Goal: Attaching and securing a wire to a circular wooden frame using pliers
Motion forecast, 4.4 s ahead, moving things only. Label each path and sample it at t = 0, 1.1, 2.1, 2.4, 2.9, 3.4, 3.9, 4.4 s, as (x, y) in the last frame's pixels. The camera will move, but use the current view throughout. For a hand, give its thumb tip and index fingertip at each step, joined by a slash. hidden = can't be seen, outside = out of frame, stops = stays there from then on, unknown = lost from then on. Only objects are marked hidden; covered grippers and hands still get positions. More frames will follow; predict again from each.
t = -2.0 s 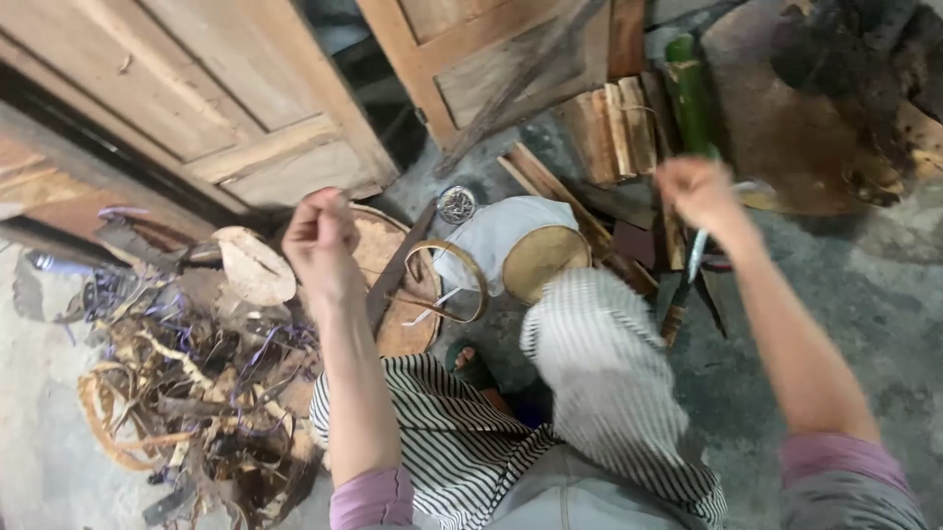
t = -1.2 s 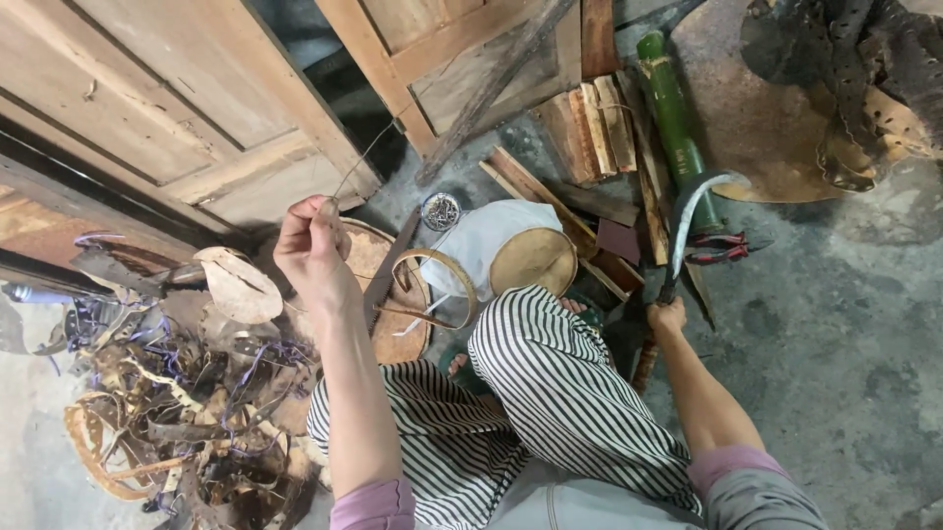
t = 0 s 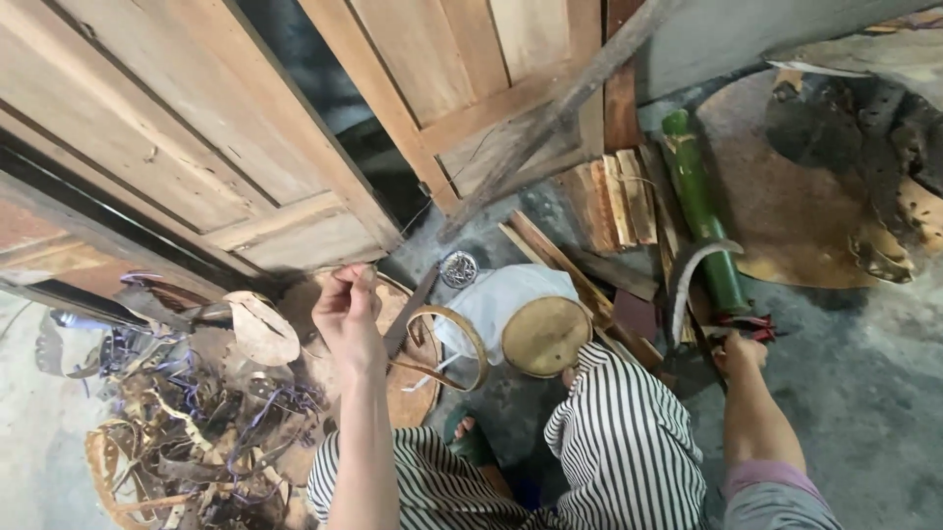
red-handled pliers: (748, 327) (584, 320) (408, 386) (403, 369) (415, 349) (415, 343) (417, 343) (424, 349)
thin metal wire: hidden hidden hidden hidden hidden (413, 304) (407, 316) (415, 327)
left hand: (363, 274)/(366, 274) (402, 290)/(401, 278) (389, 319)/(388, 315) (390, 320)/(389, 316) (409, 308)/(413, 305) (413, 315)/(413, 310) (404, 327)/(400, 323) (407, 338)/(399, 333)
right hand: (708, 337)/(734, 345) (656, 340)/(638, 326) (538, 372)/(500, 345) (518, 345)/(523, 349) (518, 334)/(532, 336) (521, 322)/(524, 321) (530, 322)/(521, 316) (537, 331)/(524, 310)

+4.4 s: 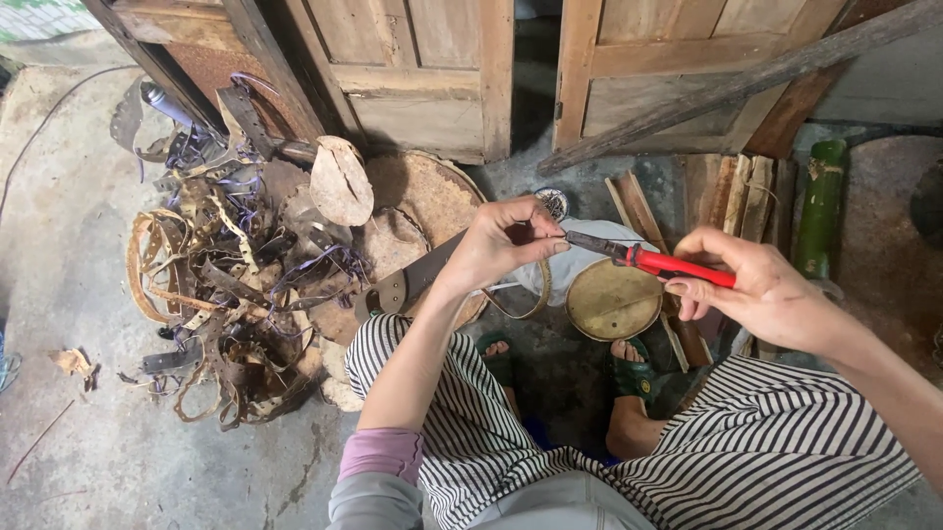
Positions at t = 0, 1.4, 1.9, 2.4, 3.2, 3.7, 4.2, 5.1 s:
red-handled pliers: (641, 259) (651, 282) (654, 288) (653, 305) (633, 283) (624, 292) (631, 333) (638, 286)
thin metal wire: (578, 240) (578, 262) (576, 260) (588, 273) (587, 262) (585, 275) (583, 292) (578, 246)
left hand: (562, 247)/(559, 238) (568, 269)/(569, 263) (557, 268)/(561, 259) (570, 271)/(577, 275) (571, 261)/(565, 266) (563, 255)/(555, 260) (558, 271)/(564, 285) (551, 241)/(560, 246)
right hand: (682, 298)/(678, 273) (675, 311)/(673, 305) (667, 323)/(686, 308) (664, 328)/(664, 320) (635, 312)/(641, 289) (622, 319)/(633, 304) (640, 355)/(627, 381) (642, 306)/(644, 319)

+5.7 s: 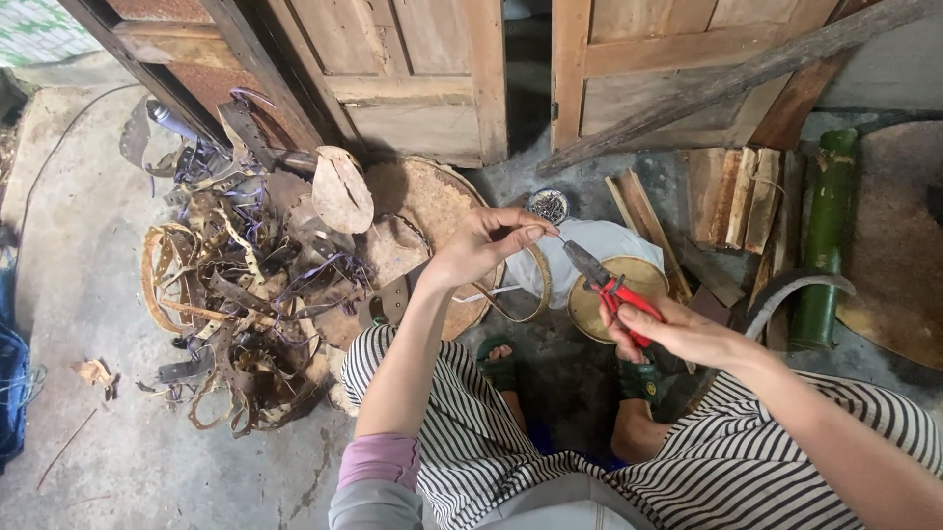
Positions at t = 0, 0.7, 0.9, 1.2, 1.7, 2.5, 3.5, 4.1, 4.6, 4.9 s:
red-handled pliers: (609, 289) (588, 251) (591, 253) (598, 252) (595, 271) (594, 272) (588, 271) (595, 268) (596, 270) (595, 280)
thin metal wire: (561, 238) (608, 250) (618, 255) (626, 261) (616, 262) (605, 252) (602, 251) (605, 254) (609, 256) (600, 255)
left hand: (538, 232)/(551, 230) (626, 274)/(614, 256) (627, 275)/(615, 258) (628, 277)/(610, 254) (560, 197)/(571, 207) (542, 192)/(553, 202) (552, 200)/(555, 205) (553, 201)/(555, 208) (552, 195)/(542, 184) (561, 200)/(557, 180)
right hand: (612, 306)/(609, 338) (580, 292)/(588, 265) (591, 290)/(590, 271) (595, 291)/(586, 311) (585, 291)/(567, 302) (597, 296)/(557, 288) (587, 295)/(576, 287) (588, 291)/(590, 333) (589, 286)/(599, 324) (589, 296)/(595, 332)

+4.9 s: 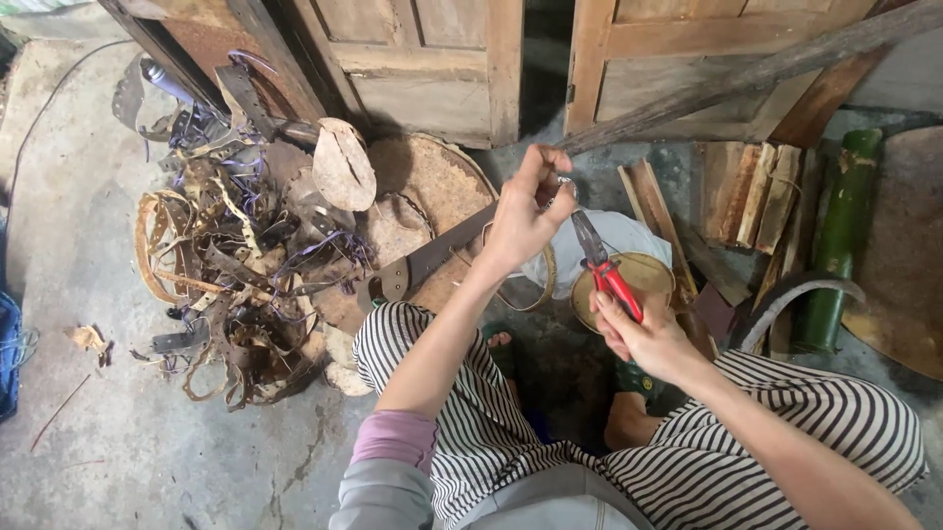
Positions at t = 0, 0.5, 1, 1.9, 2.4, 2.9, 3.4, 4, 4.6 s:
red-handled pliers: (604, 272) (594, 271) (603, 272) (608, 269) (609, 271) (609, 288) (607, 290) (642, 282) (601, 299)
thin metal wire: (610, 247) (635, 265) (655, 244) (621, 243) (656, 241) (572, 234) (605, 239) (592, 248) (590, 261)
left hand: (571, 189)/(568, 167) (572, 196)/(579, 193) (552, 224)/(575, 216) (558, 198)/(553, 172) (559, 220)/(569, 204) (567, 234)/(564, 223) (563, 226)/(555, 219) (540, 236)/(547, 223) (555, 248)/(550, 241)
right hand: (596, 289)/(602, 326) (590, 300)/(573, 314) (618, 296)/(630, 283) (606, 288)/(602, 307) (622, 297)/(628, 283) (619, 310)/(594, 323) (604, 312)/(605, 339) (648, 311)/(651, 345) (619, 321)/(608, 324)

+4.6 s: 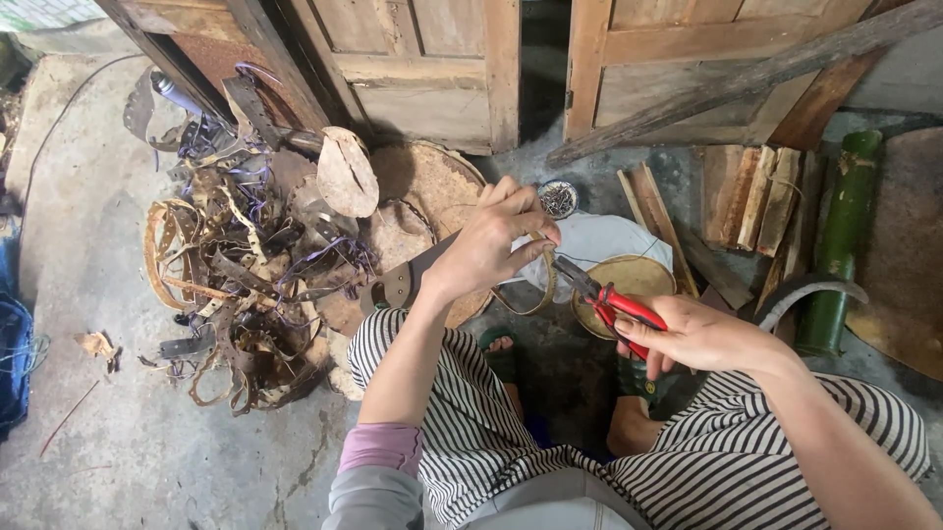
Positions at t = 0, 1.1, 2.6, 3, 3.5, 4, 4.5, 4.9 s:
red-handled pliers: (604, 299) (607, 292) (602, 277) (607, 279) (612, 266) (611, 281) (668, 254) (835, 276)
thin metal wire: (592, 261) (594, 258) (602, 242) (611, 238) (605, 229) (602, 241) (603, 221) (645, 230)
left hand: (558, 247)/(553, 240) (552, 250)/(551, 239) (549, 210)/(532, 229) (565, 229)/(554, 247) (550, 193)/(540, 218) (535, 211)/(517, 239) (536, 212)/(536, 233) (514, 190)/(508, 218)
right hand: (622, 320)/(611, 324) (619, 311)/(623, 328) (608, 302)/(617, 293) (623, 302)/(625, 300) (613, 289)/(622, 290) (609, 299)/(616, 319) (661, 283)/(655, 294) (842, 314)/(863, 311)

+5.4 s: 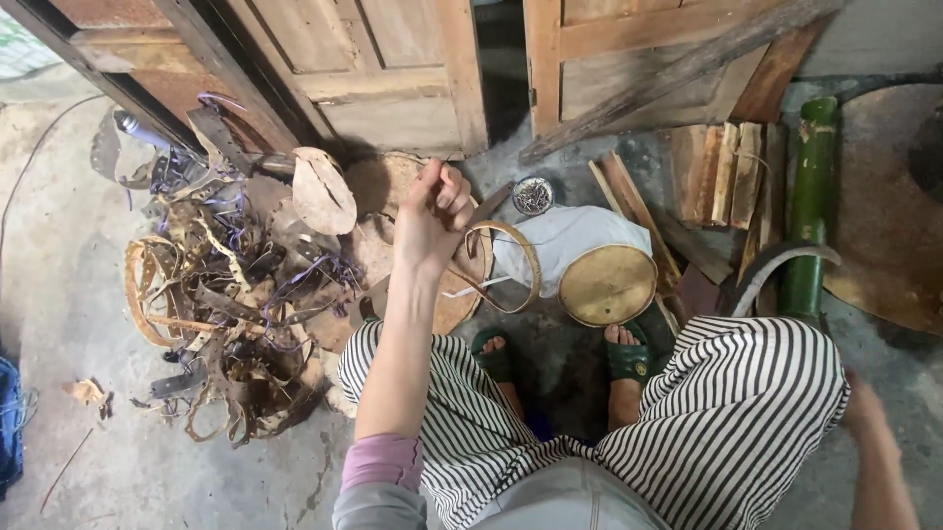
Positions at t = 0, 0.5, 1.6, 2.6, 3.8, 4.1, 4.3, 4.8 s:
thin metal wire: (567, 228) (573, 257) hidden (449, 106) (546, 244) (523, 227) (506, 240) (476, 231)
left hand: (432, 161)/(443, 183) (424, 164)/(432, 179) (437, 126)/(446, 106) (435, 146)/(438, 128) (481, 156)/(495, 147) (393, 144)/(399, 144) (308, 160)/(309, 154) (288, 165)/(299, 157)
right hand: (825, 388)/(835, 377) (830, 355)/(849, 352) (919, 163)/(888, 136) (678, 184)/(703, 121) (571, 263)/(563, 278) (596, 250)/(584, 254) (587, 274)/(573, 279) (642, 279)/(625, 291)

